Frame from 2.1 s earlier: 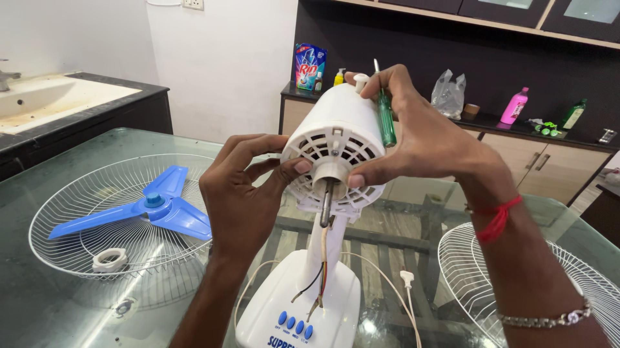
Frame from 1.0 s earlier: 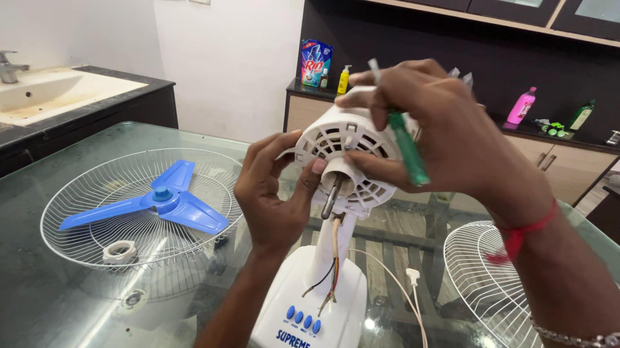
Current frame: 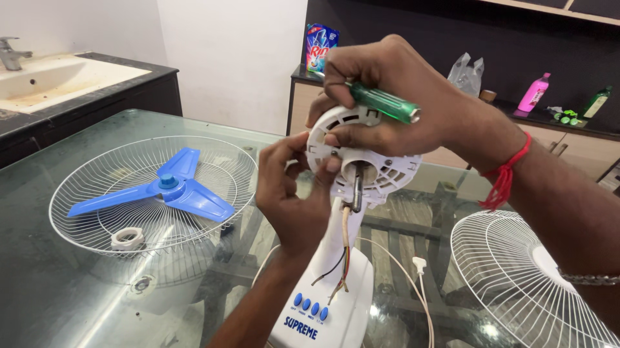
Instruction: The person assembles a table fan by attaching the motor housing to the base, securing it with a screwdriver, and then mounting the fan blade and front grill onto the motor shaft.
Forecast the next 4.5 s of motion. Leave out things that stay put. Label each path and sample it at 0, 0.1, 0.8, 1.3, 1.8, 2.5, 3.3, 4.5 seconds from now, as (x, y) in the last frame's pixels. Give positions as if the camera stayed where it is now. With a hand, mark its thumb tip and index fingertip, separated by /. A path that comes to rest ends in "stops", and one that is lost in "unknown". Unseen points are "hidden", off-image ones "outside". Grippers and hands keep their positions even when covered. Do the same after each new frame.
white table fan body with motor housing: (356, 189) (353, 189) (353, 189) (352, 188) (357, 188) (350, 190) (350, 189) (339, 176)
green screwdriver: (373, 99) (370, 101) (394, 102) (382, 96) (401, 72) (419, 108) (462, 154) (491, 163)
left hand: (336, 156)/(306, 131) (334, 152)/(307, 132) (337, 148)/(315, 132) (335, 150)/(312, 139) (345, 161)/(312, 149) (330, 164)/(307, 137) (365, 247)/(361, 200) (320, 166)/(310, 157)
right hand: (328, 139)/(363, 108) (331, 133)/(352, 106) (331, 128)/(369, 110) (339, 117)/(358, 95) (351, 118)/(373, 89) (355, 103)/(377, 101) (395, 135)/(430, 144) (431, 139)/(458, 140)

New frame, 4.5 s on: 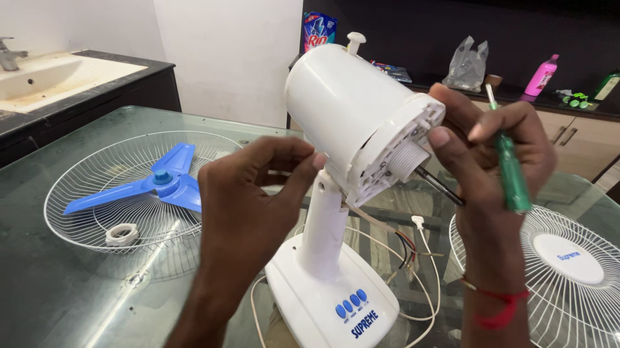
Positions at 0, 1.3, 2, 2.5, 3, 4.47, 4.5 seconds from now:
green screwdriver: (507, 157) (451, 155) (454, 182) (472, 190) (468, 197) (451, 148) (451, 147)
left hand: (321, 161)/(310, 152) (343, 171)/(276, 102) (344, 172)/(275, 108) (343, 174)/(270, 109) (349, 182)/(261, 88) (371, 188)/(272, 77) (371, 189)/(272, 77)
right hand: (441, 131)/(470, 132) (345, 188)/(443, 135) (355, 186)/(447, 152) (384, 196)/(463, 158) (383, 207)/(454, 172) (404, 165)/(421, 101) (405, 161)/(417, 102)

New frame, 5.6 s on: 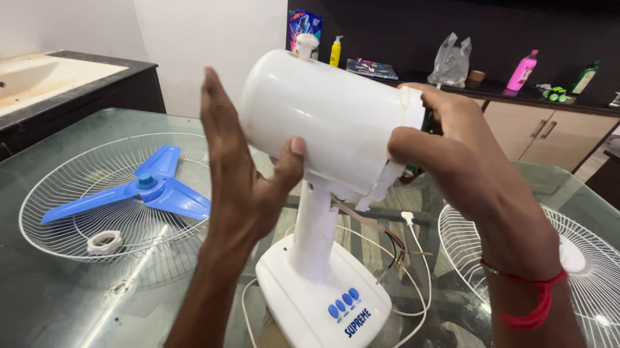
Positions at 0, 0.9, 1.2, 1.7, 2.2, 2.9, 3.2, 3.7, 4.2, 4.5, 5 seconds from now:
white table fan body with motor housing: (327, 176) (338, 185) (337, 185) (335, 185) (330, 182) (323, 175) (326, 175) (331, 178) (324, 177) (325, 178) (313, 185)
green screwdriver: (424, 130) (427, 128) (431, 127) (430, 124) (425, 151) (422, 143) (439, 159) (436, 168) (422, 177) (422, 179) (429, 186)
left hand: (295, 152)/(212, 79) (372, 192)/(381, 128) (373, 190)/(385, 135) (374, 189)/(379, 142) (354, 177)/(369, 134) (364, 198)/(367, 131) (359, 194)/(360, 128) (320, 175)/(312, 125) (358, 236)/(288, 167) (337, 215)/(297, 171) (325, 227)/(323, 199)
right hand: (393, 141)/(378, 121) (385, 151)/(384, 126) (391, 153)/(378, 122) (387, 151)/(372, 113) (432, 181)/(396, 102) (390, 164)/(396, 99) (412, 137)/(406, 109) (421, 144)/(412, 120) (410, 133)/(405, 117) (414, 129)/(407, 114) (386, 152)/(396, 133)

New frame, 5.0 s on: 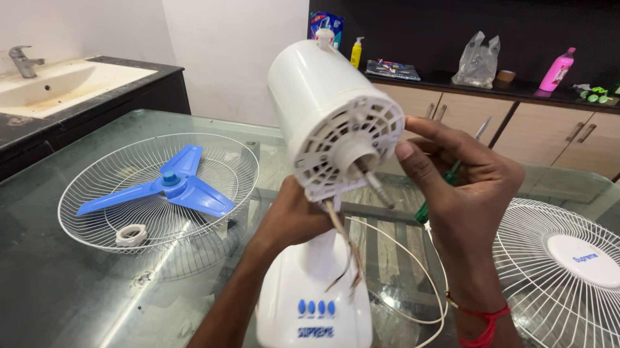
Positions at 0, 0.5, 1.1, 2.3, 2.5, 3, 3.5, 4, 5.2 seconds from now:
green screwdriver: (449, 179) (458, 178) (447, 157) (487, 182) (451, 179) (447, 172) (420, 200) (409, 198) (459, 121)
left hand: (342, 221)/(340, 194) (313, 235)/(298, 155) (353, 192)/(311, 103) (331, 126)/(331, 72) (338, 146)/(346, 73) (336, 138)/(363, 59) (337, 138)/(355, 66) (330, 143)/(352, 65) (336, 141)/(349, 69)
right hand: (403, 144)/(414, 125) (419, 153)/(429, 110) (384, 159)/(401, 112) (467, 155)/(446, 120) (413, 150)/(420, 132) (379, 153)/(404, 125) (376, 163)/(394, 162) (369, 170)/(386, 161) (388, 120)/(424, 94)

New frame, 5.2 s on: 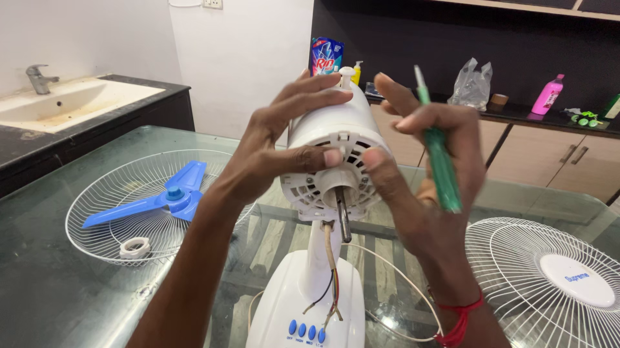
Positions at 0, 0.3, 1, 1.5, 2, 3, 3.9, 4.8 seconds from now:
green screwdriver: (437, 150) (410, 135) (403, 147) (405, 148) (406, 147) (430, 176) (425, 247) (466, 250)
left hand: (331, 165)/(343, 101) (330, 151)/(337, 103) (334, 150)/(340, 117) (335, 153)/(336, 119) (333, 152)/(332, 123) (341, 154)/(324, 110) (295, 203)/(288, 158) (310, 212)/(280, 133)
right hand: (376, 148)/(407, 126) (362, 149)/(389, 109) (356, 146)/(391, 125) (356, 147)/(390, 129) (349, 147)/(388, 131) (376, 145)/(400, 163) (365, 207)/(390, 208) (363, 202)/(463, 226)

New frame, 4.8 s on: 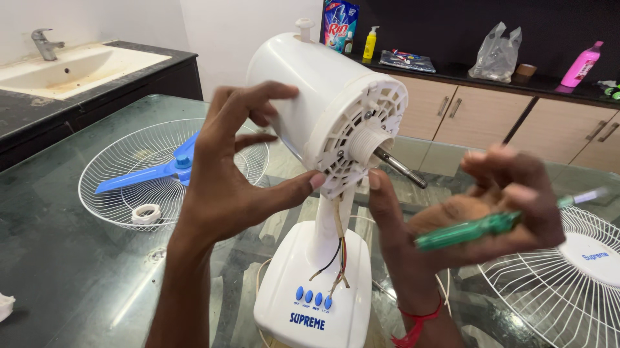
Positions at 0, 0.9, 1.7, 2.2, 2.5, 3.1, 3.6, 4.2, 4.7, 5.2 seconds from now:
green screwdriver: (499, 224) (415, 166) (422, 170) (422, 173) (421, 171) (421, 174) (422, 169) (404, 181) (396, 177) (398, 174)
left hand: (320, 180)/(289, 89) (299, 174)/(266, 78) (306, 179)/(274, 80) (305, 178)/(275, 80) (301, 178)/(275, 73) (308, 181)/(275, 79) (316, 193)/(276, 75) (306, 198)/(277, 90) (311, 197)/(274, 88) (310, 196)/(276, 81)
right hand: (380, 170)/(497, 197) (318, 164)/(407, 130) (323, 160)/(407, 139) (324, 161)/(406, 141) (324, 164)/(407, 141) (323, 166)/(406, 142) (329, 177)/(408, 148) (326, 189)/(396, 155) (320, 189)/(386, 149) (320, 191)/(385, 149)

